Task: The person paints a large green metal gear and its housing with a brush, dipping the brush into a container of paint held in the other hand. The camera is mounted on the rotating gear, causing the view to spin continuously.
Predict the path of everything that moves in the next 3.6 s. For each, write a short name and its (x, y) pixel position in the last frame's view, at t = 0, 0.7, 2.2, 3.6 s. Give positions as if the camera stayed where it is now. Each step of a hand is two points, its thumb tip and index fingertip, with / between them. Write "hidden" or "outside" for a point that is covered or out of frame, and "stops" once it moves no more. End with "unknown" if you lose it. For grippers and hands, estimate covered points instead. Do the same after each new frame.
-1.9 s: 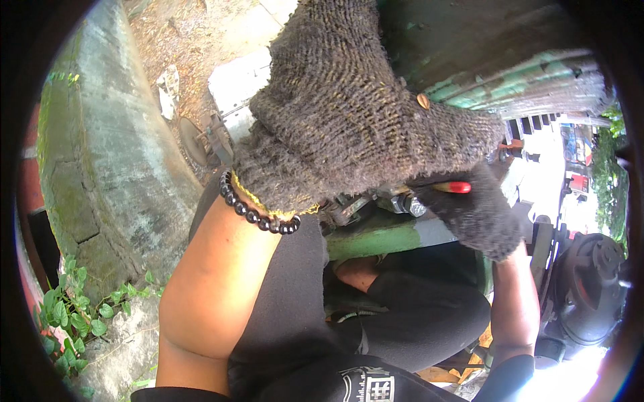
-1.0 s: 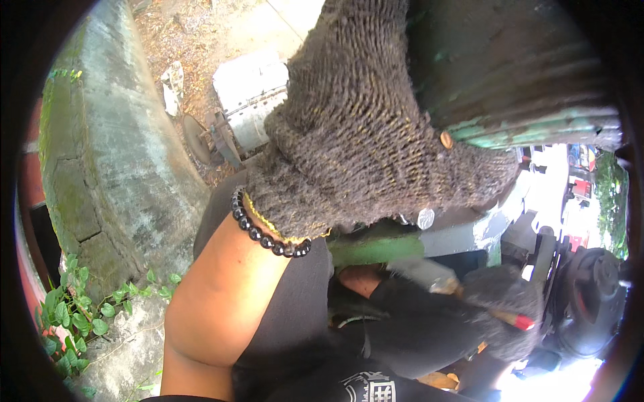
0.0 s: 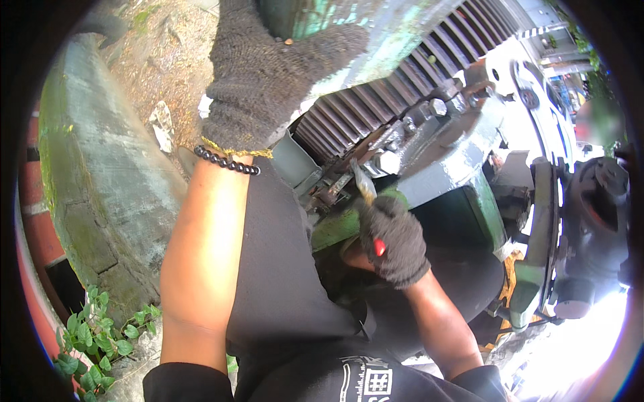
green-stained plastic paint container: (352, 20) (347, 17) (337, 23) (322, 15)
paintbrush with red-tipped wooden handle: (369, 199) (359, 198) (349, 192) (331, 215)
left hand: (412, 46)/outside (355, 51)/outside (331, 43)/outside (319, 52)/outside
right hand: (365, 237)/(359, 209) (353, 229)/(344, 193) (335, 230)/(332, 195) (327, 250)/(317, 223)

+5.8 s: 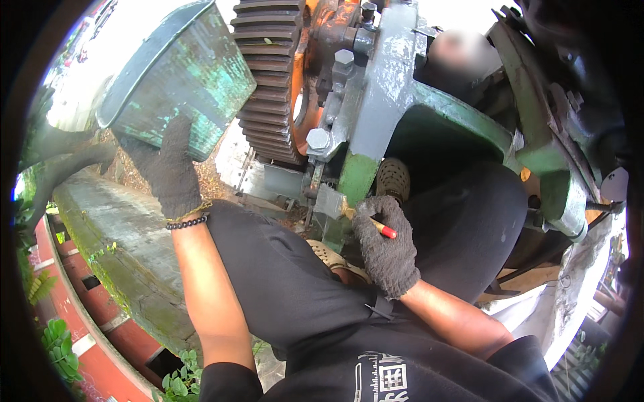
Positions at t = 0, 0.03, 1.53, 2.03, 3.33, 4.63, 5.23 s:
paintbrush with red-tipped wooden handle: (352, 214) (353, 211) (346, 180) (345, 185) (337, 195) (343, 166) (350, 201)
right hand: (356, 215)/(361, 211) (358, 212)/(361, 207) (339, 197)/(336, 185) (337, 208)/(332, 194) (325, 220)/(314, 202) (340, 207)/(326, 182) (353, 231)/(341, 212)

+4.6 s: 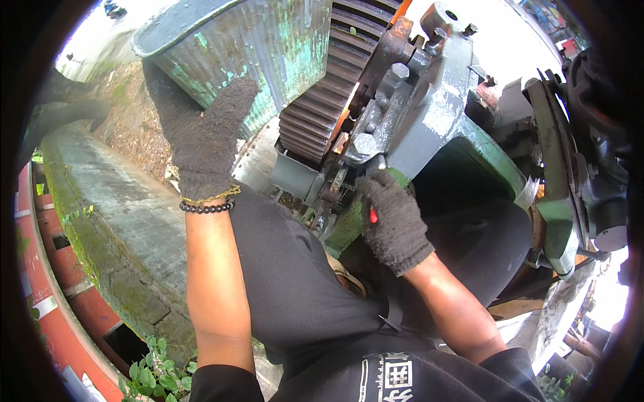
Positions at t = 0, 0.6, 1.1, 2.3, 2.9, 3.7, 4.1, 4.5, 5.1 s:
green-stained plastic paint container: (241, 48) (243, 47) (243, 53) (233, 44) (233, 47) (176, 88) (202, 84) (221, 77) (218, 76)
paintbrush with red-tipped wooden handle: (375, 181) (376, 216) (393, 196) (404, 192) (405, 187) (332, 248) (365, 228) (368, 233) (361, 229)
left hand: (240, 79)/(178, 43) (241, 81)/(182, 42) (230, 89)/(180, 57) (243, 98)/(170, 64) (232, 95)/(197, 76) (145, 130)/(117, 104) (209, 133)/(148, 107) (229, 131)/(149, 108) (233, 131)/(149, 101)
right hand: (364, 220)/(355, 193) (374, 246)/(365, 226) (381, 226)/(374, 199) (384, 248)/(377, 224) (404, 229)/(391, 205) (336, 273)/(336, 255) (361, 246)/(346, 231) (365, 249)/(342, 228) (364, 248)/(346, 226)

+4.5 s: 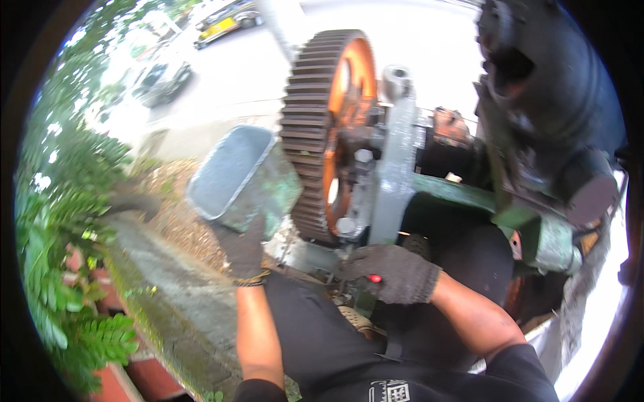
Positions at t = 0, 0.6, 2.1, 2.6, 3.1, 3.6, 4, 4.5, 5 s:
green-stained plastic paint container: (243, 181) (239, 183) (244, 179) (246, 178) (259, 176) (259, 172) (250, 177) stops
paintbrush with red-tipped wooden handle: (360, 275) (353, 273) (404, 192) (402, 194) (403, 202) (409, 197) (388, 228) (371, 250) (372, 251)
left hand: (256, 217)/(201, 203) (255, 217)/(200, 200) (254, 204)/(231, 193) (258, 211)/(221, 195) (284, 214)/(212, 188) (286, 218)/(206, 190) (271, 217)/(224, 196) (264, 220)/(235, 199) (262, 219)/(229, 200)
right hand: (360, 287)/(339, 274) (356, 286)/(343, 272) (424, 205)/(417, 184) (424, 201)/(418, 181) (418, 207)/(420, 182) (438, 195)/(430, 176) (400, 227)/(393, 214) (376, 255)/(367, 242) (376, 256)/(368, 243)

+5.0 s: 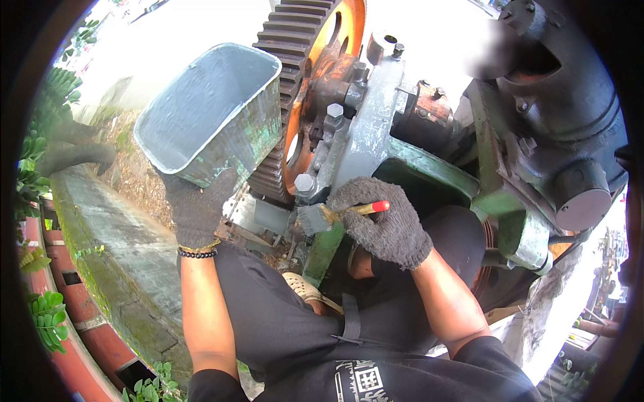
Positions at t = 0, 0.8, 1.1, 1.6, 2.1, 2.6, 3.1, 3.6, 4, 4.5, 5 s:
green-stained plastic paint container: (211, 115) outside outside outside outside outside (322, 4) (317, 16) (302, 2) outside outside
paintbrush with red-tipped wooden handle: (339, 213) (334, 215) (337, 217) (337, 218) (336, 215) (337, 214) (349, 209) (399, 150) (396, 152) (340, 204) (336, 210)
left hand: (221, 165)/(188, 140) (263, 18)/(195, 8) outside outside outside outside outside outside outside outside outside
right hand: (344, 220)/(336, 204) (339, 221)/(330, 207) (341, 227)/(330, 210) (342, 230)/(329, 210) (340, 228)/(330, 208) (341, 220)/(333, 206) (360, 211)/(356, 199) (430, 160)/(426, 148) (408, 169)/(412, 157) (343, 216)/(340, 197) (330, 229)/(323, 205)

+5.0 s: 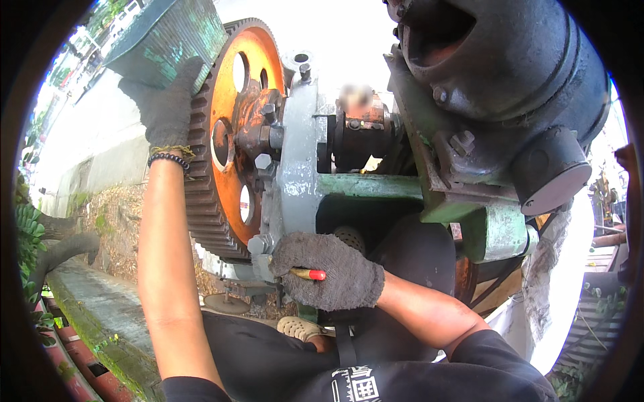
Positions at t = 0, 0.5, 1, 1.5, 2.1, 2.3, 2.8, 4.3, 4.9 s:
green-stained plastic paint container: (169, 42) (171, 48) (156, 98) (189, 168) (231, 250) (226, 244) (210, 232) (190, 229) (198, 232)
paintbrush with red-tipped wooden handle: (287, 270) (291, 248) (297, 237) (459, 110) (244, 219) (235, 218) (213, 215) (287, 70) (290, 71)
left hand: (197, 61)/(139, 69) (197, 80)/(134, 85) (201, 139)/(123, 139) (211, 215)/(133, 177) (242, 290)/(166, 244) (240, 288)/(158, 247) (230, 280)/(144, 241) (211, 281)/(135, 252) (213, 280)/(139, 254)
right hand: (288, 290)/(273, 270) (302, 257)/(293, 238) (311, 246)/(304, 226) (509, 116)/(508, 75) (237, 210)/(240, 183) (230, 217)/(232, 188) (258, 245)/(217, 215) (294, 65)/(289, 62) (291, 67)/(291, 59)

